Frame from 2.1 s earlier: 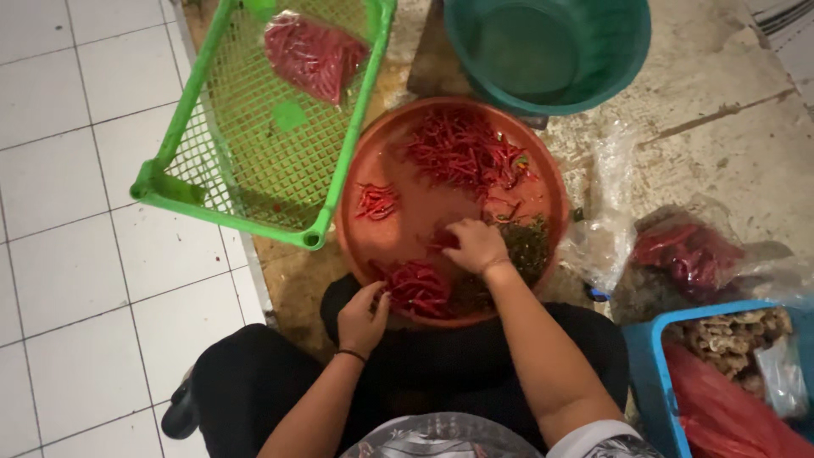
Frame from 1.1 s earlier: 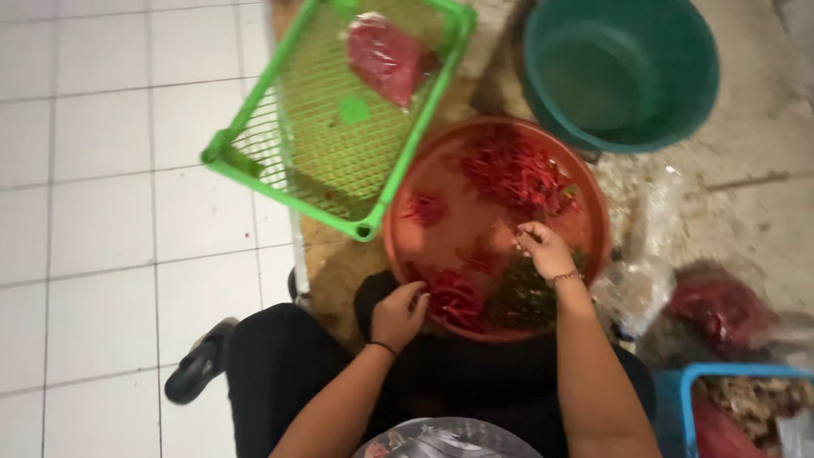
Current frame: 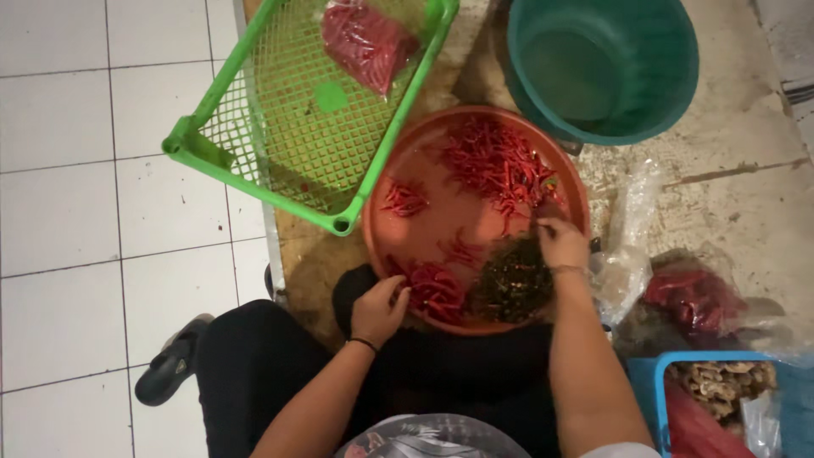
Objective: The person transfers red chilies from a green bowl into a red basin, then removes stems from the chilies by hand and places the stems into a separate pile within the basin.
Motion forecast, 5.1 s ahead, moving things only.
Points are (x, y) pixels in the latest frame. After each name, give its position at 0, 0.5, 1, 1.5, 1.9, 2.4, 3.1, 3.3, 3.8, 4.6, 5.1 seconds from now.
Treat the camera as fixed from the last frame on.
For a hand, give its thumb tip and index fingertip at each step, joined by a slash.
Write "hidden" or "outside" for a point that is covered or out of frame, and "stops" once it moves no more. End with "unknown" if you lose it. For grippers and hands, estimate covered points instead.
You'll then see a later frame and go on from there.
small red chili: hidden hidden (514, 214) (494, 225) (439, 214) hidden hidden hidden hidden hidden hidden
curved red chili: hidden hidden hidden hidden hidden hidden hidden (497, 224) (489, 217) (469, 238) (419, 250)
left hand: (407, 290)/(402, 278) (399, 291)/(393, 279) (408, 288)/(402, 276) (408, 289)/(403, 279) (404, 289)/(399, 278) (401, 290)/(397, 280) (391, 287)/(388, 279) (389, 284)/(386, 275) (387, 273)/(383, 263) (385, 257)/(382, 249) (403, 247)/(407, 245)
right hand: (539, 223)/(540, 216) (522, 215)/(522, 211) (517, 215)/(509, 205) (499, 226)/(494, 219) (440, 216)/(438, 206) (497, 211)/(494, 203) (499, 215)/(501, 214) (503, 212)/(500, 208) (497, 231)/(498, 226) (473, 237)/(478, 233) (438, 261)/(439, 252)

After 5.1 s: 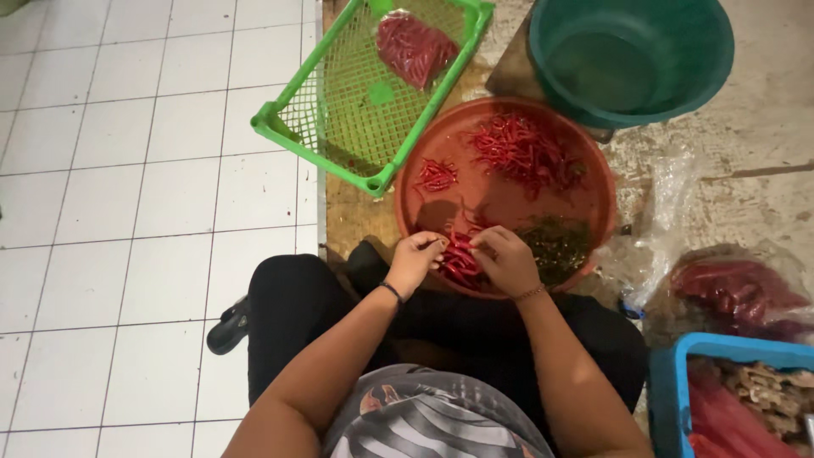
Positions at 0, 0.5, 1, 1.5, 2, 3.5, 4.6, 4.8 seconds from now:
curved red chili: (459, 242) (450, 246) (419, 212) (407, 195) hidden hidden hidden hidden
thin red chili: hidden hidden hidden hidden hidden (501, 202) (484, 226) (474, 229)
left hand: (445, 240)/(449, 239) (440, 241)/(444, 243) (424, 208)/(419, 206) (415, 186)/(411, 190) (414, 189)/(413, 186) (497, 198)/(498, 193) (481, 218)/(485, 216) (474, 221)/(478, 220)
right hand: (475, 250)/(475, 242) (461, 254)/(464, 248) (496, 231)/(496, 222) (497, 240)/(494, 236) (529, 232)/(525, 226) (540, 234)/(533, 231) (489, 238)/(485, 242) (520, 225)/(511, 223)

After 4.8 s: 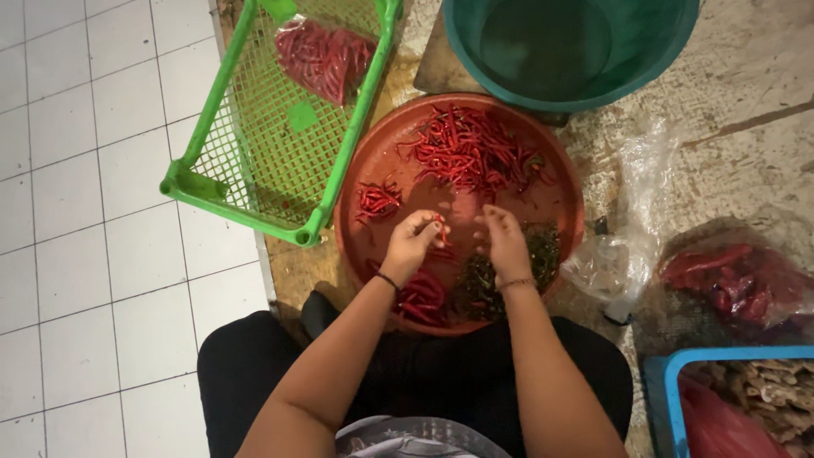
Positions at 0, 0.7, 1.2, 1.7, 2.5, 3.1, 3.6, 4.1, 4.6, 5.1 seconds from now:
thin red chili: (441, 229) (441, 245) hidden hidden hidden hidden hidden hidden hidden hidden
thin red chili: hidden hidden hidden hidden (463, 259) (414, 224) hidden hidden hidden hidden
left hand: (440, 221)/(444, 218) (434, 248)/(437, 238) (437, 257)/(438, 247) (331, 255)/(322, 245) (361, 266)/(346, 255) (378, 282)/(362, 273) (377, 278)/(358, 269) (370, 283)/(355, 275) (374, 287)/(357, 277) (381, 284)/(364, 274)
right hand: (490, 214)/(482, 212) (485, 215)/(473, 215) (484, 216)/(473, 217) (459, 238)/(457, 226) (481, 260)/(480, 254) (425, 225)/(424, 221) (475, 248)/(473, 234) (511, 225)/(511, 209) (429, 225)/(427, 217) (486, 228)/(480, 220)

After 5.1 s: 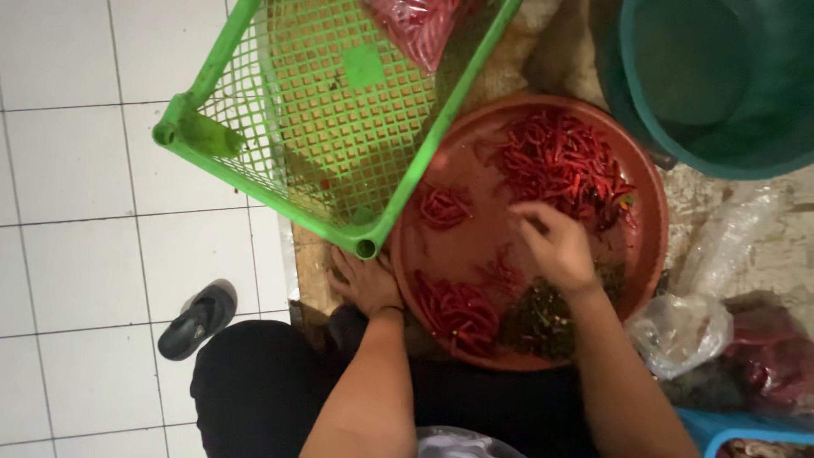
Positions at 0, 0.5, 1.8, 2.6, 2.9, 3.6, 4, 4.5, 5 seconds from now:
small red chili: hidden hidden hidden (558, 195) (471, 211) hidden hidden hidden hidden
small red chili: hidden hidden hidden hidden hidden (553, 183) (545, 186) (440, 207) hidden
right hand: (525, 226)/(518, 214) (545, 253)/(541, 256) (561, 194)/(560, 187) (564, 200)/(568, 194) (481, 217)/(482, 210) (562, 191)/(562, 181) (553, 192)/(550, 183) (453, 215)/(451, 201) (566, 192)/(569, 183)

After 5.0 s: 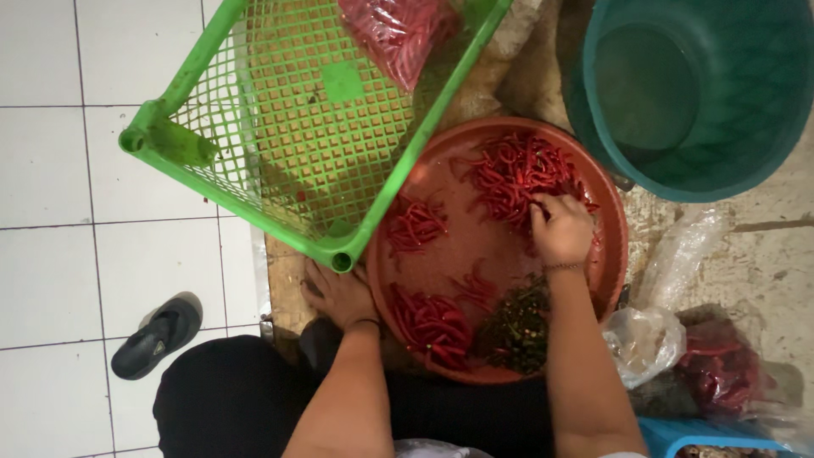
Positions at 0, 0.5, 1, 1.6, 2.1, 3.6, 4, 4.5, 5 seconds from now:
thin red chili: hidden hidden hidden (550, 238) (522, 253) (469, 281) hidden hidden hidden
left hand: (356, 266)/(336, 251) (356, 267)/(339, 253) (359, 268)/(339, 254) (353, 265)/(333, 250) (342, 266)/(324, 253) (327, 265)/(317, 257) (327, 264)/(310, 251) (329, 265)/(320, 254) (345, 262)/(328, 247)
right hand: (536, 205)/(538, 197) (473, 219)/(473, 212) (501, 230)/(497, 215) (568, 243)/(571, 234) (534, 253)/(534, 246) (487, 287)/(476, 281) (541, 234)/(546, 227) (533, 233)/(540, 227) (536, 222)/(537, 215)

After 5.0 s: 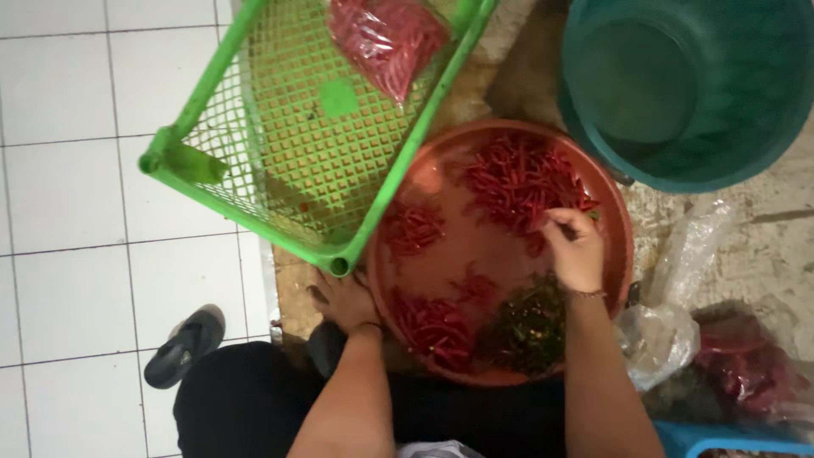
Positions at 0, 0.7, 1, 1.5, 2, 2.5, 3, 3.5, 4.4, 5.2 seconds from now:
small red chili: (541, 221) (433, 212) hidden hidden hidden hidden hidden hidden hidden hidden
thin red chili: hidden hidden hidden hidden (532, 197) (498, 225) (446, 244) (439, 254) hidden hidden
left hand: (358, 271)/(342, 257) (358, 257)/(337, 241) (350, 256)/(329, 240) (330, 254)/(311, 241) (339, 220)/(323, 195) (357, 218)/(354, 204) (436, 250)/(438, 246) (430, 256)/(433, 245) (410, 267)/(407, 243) (421, 278)/(420, 259)
right hand: (544, 223)/(545, 216) (444, 221)/(440, 208) (541, 242)/(545, 223) (516, 217)/(523, 207) (533, 203)/(528, 198) (508, 227)/(500, 220) (469, 247)/(460, 233) (454, 262)/(451, 251) (477, 252)/(477, 240) (489, 269)/(489, 236)

